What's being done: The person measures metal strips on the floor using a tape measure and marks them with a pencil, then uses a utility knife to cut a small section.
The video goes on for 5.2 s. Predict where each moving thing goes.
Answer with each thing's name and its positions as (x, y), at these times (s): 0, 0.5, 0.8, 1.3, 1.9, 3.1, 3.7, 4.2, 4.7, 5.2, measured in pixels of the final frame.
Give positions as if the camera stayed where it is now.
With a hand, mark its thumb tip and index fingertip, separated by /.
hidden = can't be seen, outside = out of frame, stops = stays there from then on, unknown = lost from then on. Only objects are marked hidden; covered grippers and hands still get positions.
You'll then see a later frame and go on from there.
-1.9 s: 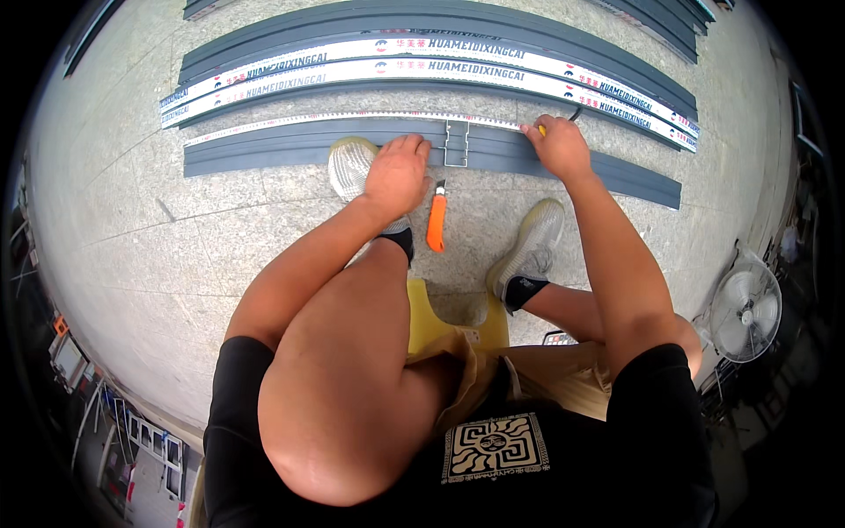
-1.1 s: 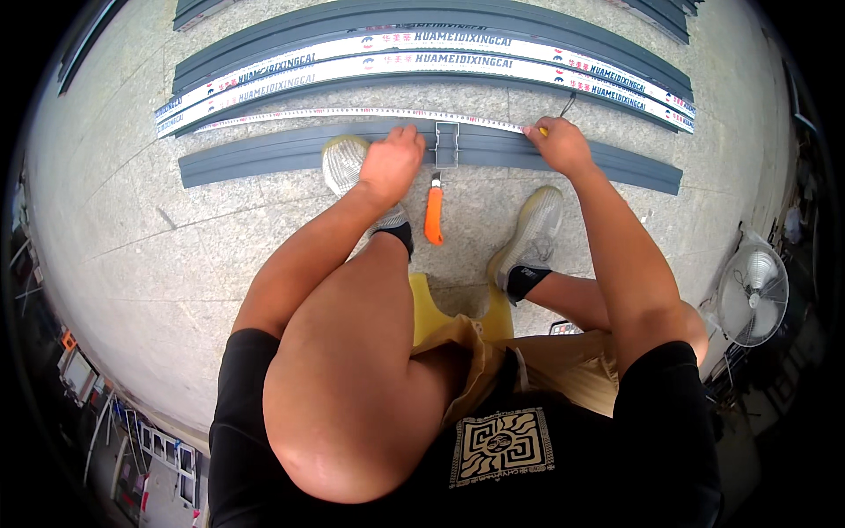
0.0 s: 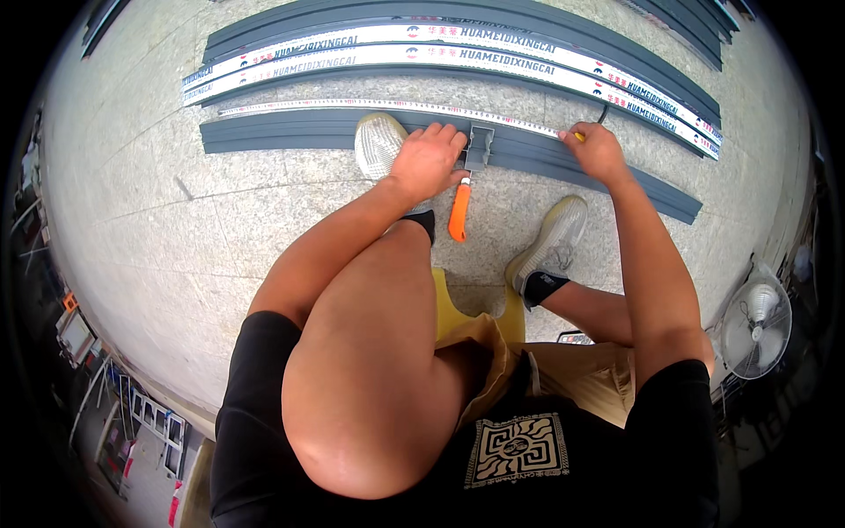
left hand: (462, 171)/(457, 143) (455, 177)/(453, 158) (453, 176)/(453, 161) (455, 177)/(454, 159) (466, 173)/(465, 156) (479, 163)/(483, 147) stops

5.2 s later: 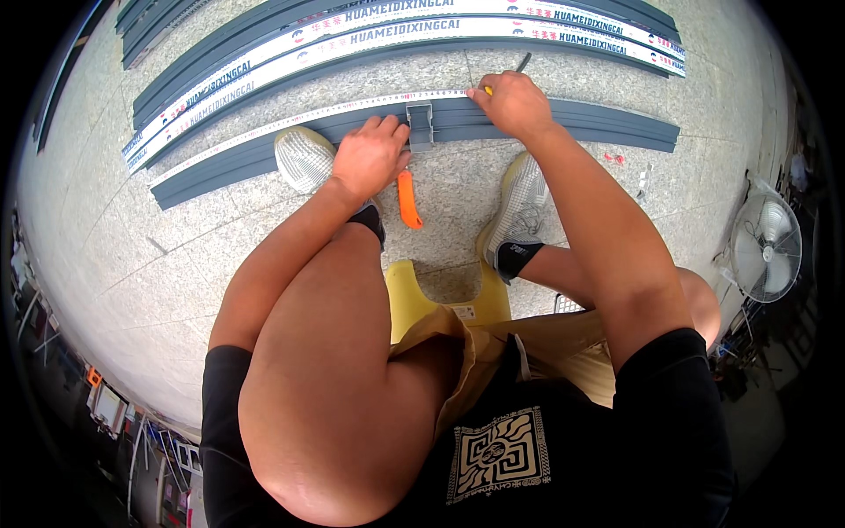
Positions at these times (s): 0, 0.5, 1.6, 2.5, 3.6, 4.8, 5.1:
yellow tape measure: (493, 91) (493, 91) (491, 89) (491, 90) (492, 89) (468, 128) (466, 126)

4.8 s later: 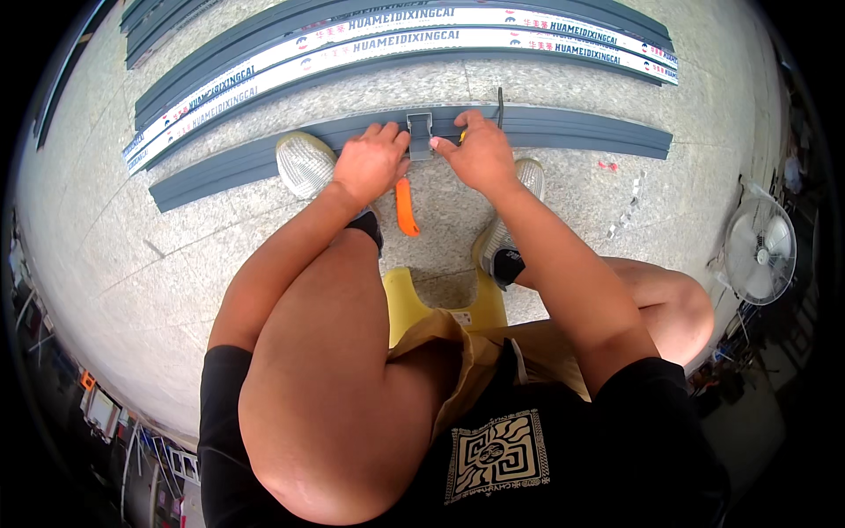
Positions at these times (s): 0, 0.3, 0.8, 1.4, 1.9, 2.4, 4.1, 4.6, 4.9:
yellow tape measure: (465, 136) (463, 134) hidden hidden hidden hidden hidden (473, 218) (473, 218)
orange utility knife: (404, 206) (404, 206) (404, 206) (404, 206) (404, 206) (404, 206) (448, 194) (475, 116) hidden
left hand: (403, 159)/(400, 142) (406, 157)/(403, 139) (362, 164)/(368, 134) (426, 164)/(424, 99) (417, 155)/(432, 102) (415, 147)/(421, 102) (418, 147)/(425, 102) (426, 144)/(432, 101) (419, 142)/(425, 99)
right hand: (433, 143)/(462, 121) (433, 140)/(461, 123) (437, 139)/(462, 124) (443, 141)/(467, 126) (438, 140)/(464, 126) (439, 138)/(464, 124) (465, 209)/(453, 196) (507, 117)/(501, 111) (472, 104)/(474, 100)

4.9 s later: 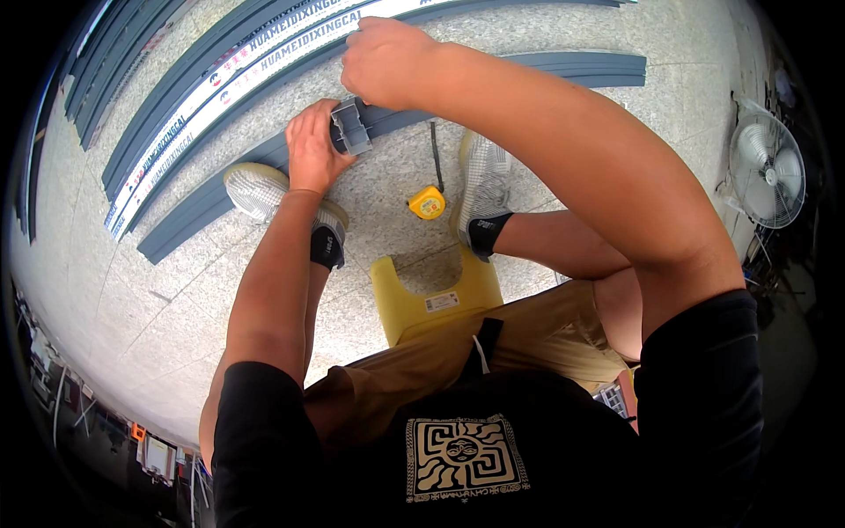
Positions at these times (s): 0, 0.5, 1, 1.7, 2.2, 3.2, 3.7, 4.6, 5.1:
orange utility knife: hidden hidden hidden hidden (364, 41) (395, 157) (398, 160) (386, 206) (386, 206)
short aluminium profile offcut: (350, 129) (350, 129) (346, 130) (349, 130) (352, 130) (356, 121) (350, 124) (341, 141) (340, 146)
left hand: (350, 142)/(338, 99) (349, 141)/(338, 97) (346, 147)/(335, 100) (348, 146)/(336, 99) (353, 144)/(341, 100) (356, 136)/(345, 90) (351, 138)/(337, 94) (343, 150)/(329, 110) (338, 155)/(323, 114)
right hand: (376, 92)/(379, 86) (353, 85)/(356, 85) (346, 69)/(349, 65) (345, 85)/(347, 83) (383, 48)/(385, 34) (394, 167)/(408, 164) (396, 175)/(407, 169) (358, 155)/(336, 105) (358, 159)/(335, 113)

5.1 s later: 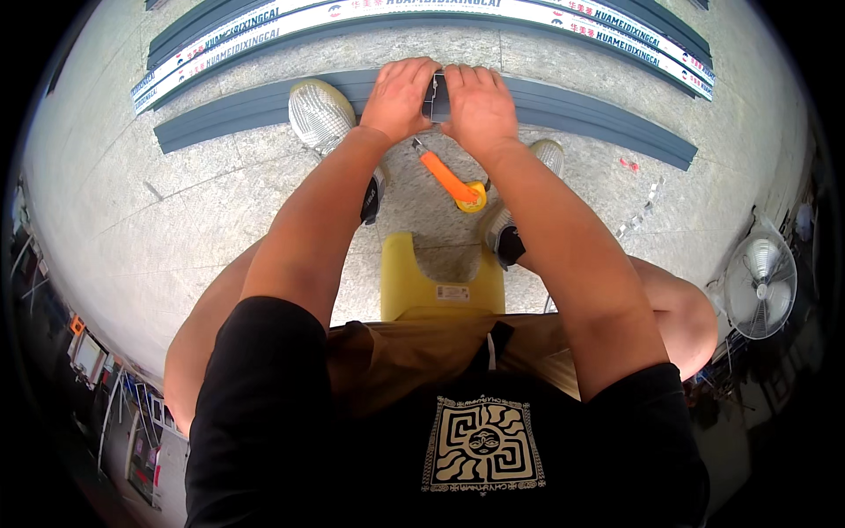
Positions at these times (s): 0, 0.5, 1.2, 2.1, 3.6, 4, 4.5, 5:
orange utility knife: (446, 176) (446, 180) (429, 150) (424, 141) (427, 163) (396, 118) (409, 82) (422, 80)
left hand: (428, 106)/(440, 62) (444, 174)/(424, 160) (434, 166)/(423, 163) (425, 157)/(415, 154) (424, 173)/(413, 170) (397, 132)/(384, 132) (388, 77)/(388, 70) (406, 61)/(402, 63)

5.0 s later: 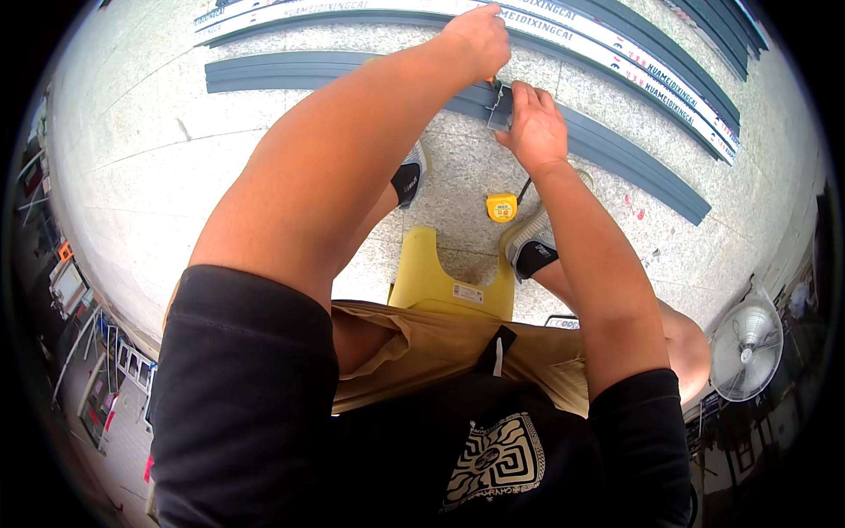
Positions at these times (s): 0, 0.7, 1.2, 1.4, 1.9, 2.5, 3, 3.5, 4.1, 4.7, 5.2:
orange utility knife: (491, 79) (505, 39) (492, 76) (494, 75) (497, 76) (492, 80) (495, 77) (451, 83) (357, 105) (445, 443) (371, 360)
short aluminium profile offcut: (502, 108) (504, 107) (501, 106) (501, 106) (502, 107) (498, 109) (500, 108) (493, 108) (483, 120) (502, 94) (513, 117)
left hand: (483, 58)/(478, 60) (512, 26)/(511, 14) (484, 53)/(485, 47) (487, 52)/(487, 47) (505, 63)/(503, 53) (500, 64)/(499, 54) (508, 60)/(505, 52) (505, 54)/(503, 45) (340, 105)/(342, 92) (409, 467)/(447, 427) (340, 376)/(360, 322)
right hand: (503, 129)/(516, 80) (504, 132)/(519, 84) (502, 129)/(516, 79) (502, 129)/(515, 80) (503, 129)/(516, 80) (498, 131)/(513, 81) (499, 132)/(514, 82) (493, 130)/(507, 81) (485, 146)/(502, 96) (516, 98)/(528, 69) (513, 143)/(535, 100)

